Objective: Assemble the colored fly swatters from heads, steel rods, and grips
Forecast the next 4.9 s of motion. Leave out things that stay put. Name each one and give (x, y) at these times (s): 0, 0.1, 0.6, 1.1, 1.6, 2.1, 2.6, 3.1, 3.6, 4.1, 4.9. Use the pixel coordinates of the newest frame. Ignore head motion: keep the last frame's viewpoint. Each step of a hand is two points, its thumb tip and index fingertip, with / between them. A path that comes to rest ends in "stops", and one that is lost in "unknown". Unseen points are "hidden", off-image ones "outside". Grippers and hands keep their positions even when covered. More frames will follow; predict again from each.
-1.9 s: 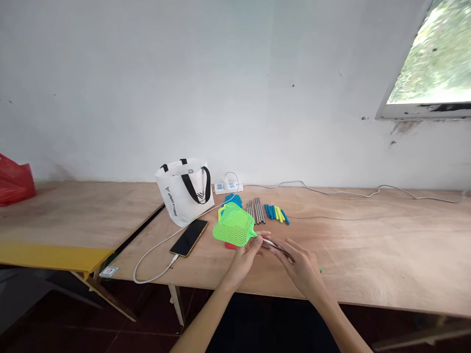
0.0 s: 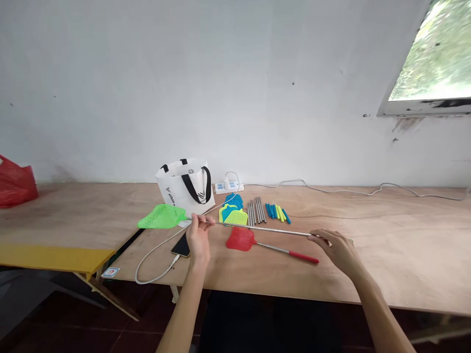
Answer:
green fly swatter: (234, 226) (236, 227) (244, 241) (253, 244) (239, 231) (244, 235) (235, 228) (253, 244) (258, 243) (260, 254) (263, 253)
red fly swatter: (263, 245) (263, 245) (263, 245) (263, 245) (263, 245) (263, 245) (263, 245) (263, 245) (263, 245) (263, 245) (256, 231)
left hand: (192, 212)/(201, 223) (194, 213)/(204, 222) (227, 228)/(242, 232) (270, 241)/(280, 241) (246, 227)/(256, 228) (252, 234)/(265, 238) (205, 216)/(213, 226) (257, 235)/(272, 237) (280, 251)/(285, 263) (285, 259)/(285, 279) (266, 239)/(272, 232)
right hand: (310, 236)/(309, 239) (312, 237)/(313, 242) (298, 251)/(299, 261) (273, 251)/(267, 253) (284, 249)/(286, 262) (271, 256)/(266, 251) (308, 236)/(305, 239) (289, 249)/(283, 249) (279, 248)/(276, 253) (287, 242)/(284, 243) (289, 237)/(285, 238)

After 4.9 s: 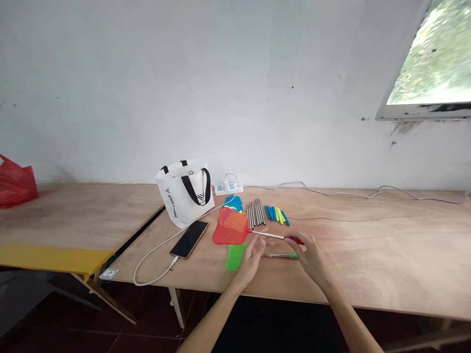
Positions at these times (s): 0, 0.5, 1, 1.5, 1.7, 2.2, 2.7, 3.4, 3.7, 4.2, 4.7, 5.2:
red fly swatter: (255, 232) (237, 229) (223, 229) (245, 243) (246, 242) (237, 230) (228, 231) (248, 236) (235, 225) (221, 228) (249, 236) (256, 239)
left hand: (265, 240)/(271, 234) (224, 221)/(231, 231) (190, 213)/(202, 222) (262, 239)/(275, 246) (258, 237)/(269, 246) (199, 217)/(208, 228) (176, 215)/(186, 226) (257, 232)/(266, 243) (207, 214)/(214, 223) (171, 211)/(186, 215) (264, 237)/(275, 241) (278, 250)/(286, 263)
right hand: (288, 239)/(284, 239) (288, 243)/(286, 247) (317, 241)/(312, 247) (277, 252)/(270, 250) (272, 252)/(269, 253) (300, 242)/(300, 246) (317, 239)/(311, 240) (268, 250)/(264, 251) (303, 237)/(301, 239) (314, 238)/(314, 248) (272, 248)/(268, 249) (284, 241)/(282, 247)

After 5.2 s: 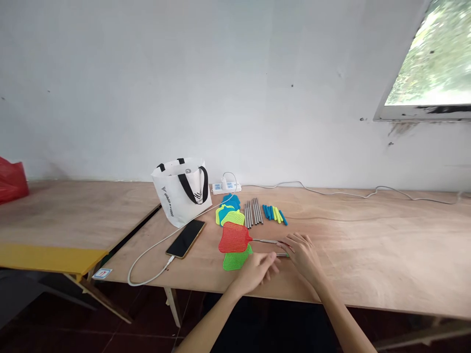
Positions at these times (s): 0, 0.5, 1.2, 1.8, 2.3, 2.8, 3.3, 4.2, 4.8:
green fly swatter: (237, 259) (237, 259) (259, 240) (254, 240) stops
left hand: (275, 250)/(283, 263) (276, 268)/(279, 265) (273, 263)/(269, 248) (272, 263)/(266, 273) (267, 260)/(262, 269) stops
right hand: (282, 241)/(279, 247) (282, 246)/(281, 253) (287, 248)/(283, 253) (282, 248)/(273, 246) (274, 252)/(273, 256) stops

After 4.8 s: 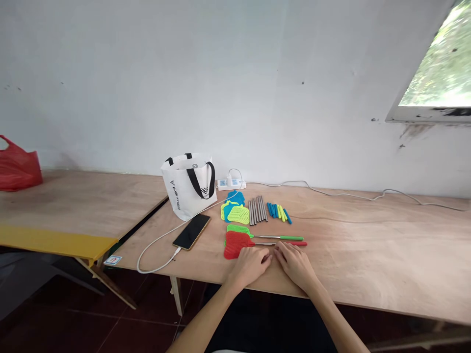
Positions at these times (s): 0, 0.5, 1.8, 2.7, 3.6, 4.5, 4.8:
green fly swatter: (258, 236) (258, 236) (353, 239) stops
red fly swatter: (258, 244) (258, 244) (348, 239) stops
steel rod: hidden hidden hidden hidden (263, 209) (277, 252) (270, 251)
steel rod: hidden hidden hidden hidden (261, 210) (276, 255) (271, 254)
left hand: (269, 257)/(265, 264) (269, 256)/(265, 263) (277, 263)/(269, 271) (276, 262)/(269, 271) (275, 262)/(268, 270) (276, 263)/(284, 253) (271, 254)/(274, 254)
right hand: (277, 250)/(276, 254) (279, 248)/(275, 243) (355, 247)/(354, 247) unknown

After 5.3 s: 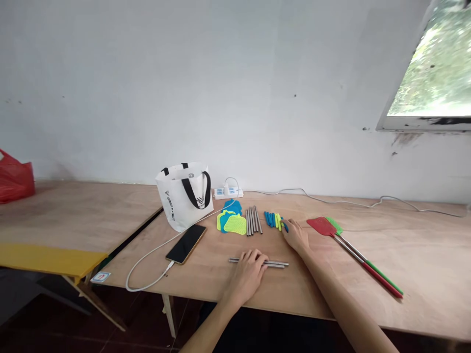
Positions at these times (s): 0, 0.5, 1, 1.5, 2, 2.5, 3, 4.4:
steel rod: (268, 265) (258, 264) (258, 264) (258, 264) (258, 264) (258, 264) (260, 263) (263, 262)
yellow grip: (280, 222) (288, 220) (292, 244) (272, 244) (274, 247) (274, 247) (274, 247) (294, 249)
blue grip: (285, 225) (292, 220) (299, 243) (278, 242) (290, 246) stops
yellow swatter head: (235, 225) (235, 225) (235, 225) (235, 224) (229, 235) (219, 253) (213, 256) (213, 256)
blue swatter head: hidden hidden hidden hidden hidden (208, 266) (217, 245) (217, 245)
left hand: (266, 264)/(269, 264) (267, 266)/(271, 265) (257, 254)/(258, 246) (237, 228)/(224, 217) unknown
right hand: (284, 227)/(280, 222) (295, 226)/(293, 225) (306, 249)/(301, 245) (284, 247)/(278, 245) (273, 266)/(266, 253) (279, 251)/(271, 249) (291, 257)/(282, 253) (295, 255)/(288, 244)

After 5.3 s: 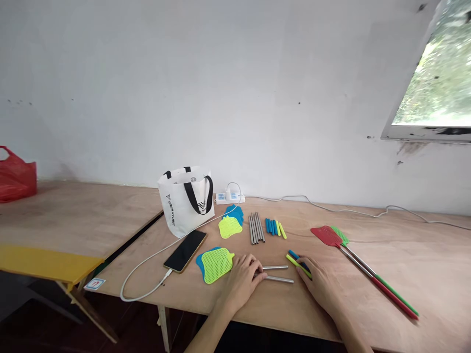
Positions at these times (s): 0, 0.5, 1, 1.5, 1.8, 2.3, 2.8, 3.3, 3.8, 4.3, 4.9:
steel rod: (266, 268) (262, 271) (262, 270) (266, 266) (261, 264) (264, 265) (262, 265) (265, 265) (265, 267) (259, 259) (259, 259)
steel rod: (269, 277) (266, 275) (259, 272) (264, 269) (261, 270) (268, 273) (263, 268) (266, 270) (265, 274) (261, 264) (261, 264)
yellow grip: (297, 265) (297, 264) (297, 263) (290, 265) (277, 268) (284, 265) (279, 265) (281, 264) (280, 264) (285, 263) (285, 263)
blue grip: (296, 257) (296, 257) (296, 257) (296, 257) (296, 257) (301, 263) (298, 265) (292, 271) (281, 273) (286, 268) (286, 268)
left hand: (267, 274)/(262, 274) (265, 274)/(261, 272) (263, 273)/(264, 271) (262, 268)/(268, 267) (262, 266)/(267, 265) (267, 274)/(265, 276) (261, 266)/(261, 270) (263, 269)/(264, 273) (263, 272)/(269, 273) (269, 276)/(263, 285) (266, 274)/(261, 284)
right hand: (298, 266)/(295, 262) (301, 265)/(296, 264) (301, 265)/(296, 263) (297, 267)/(288, 264) (285, 271)/(273, 263) (302, 265)/(297, 259) (299, 267)/(293, 265) (291, 272)/(284, 269) (286, 273)/(277, 268) (286, 275)/(280, 273) (280, 276)/(276, 280)

